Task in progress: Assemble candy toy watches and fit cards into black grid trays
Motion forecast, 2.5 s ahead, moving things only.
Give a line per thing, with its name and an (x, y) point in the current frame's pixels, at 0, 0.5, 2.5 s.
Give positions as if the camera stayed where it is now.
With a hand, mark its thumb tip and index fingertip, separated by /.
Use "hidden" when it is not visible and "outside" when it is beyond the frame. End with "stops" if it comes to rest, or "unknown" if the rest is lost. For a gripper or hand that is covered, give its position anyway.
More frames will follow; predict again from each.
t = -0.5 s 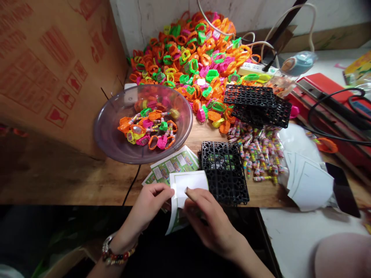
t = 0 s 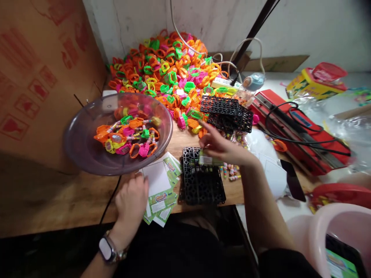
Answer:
green printed card: (210, 159) hidden (194, 166)
left hand: (146, 178)/(143, 181) (212, 212)/(209, 186) (132, 194)/(132, 180)
right hand: (205, 154)/(198, 122) (194, 159)/(182, 133) (239, 175)/(262, 141)

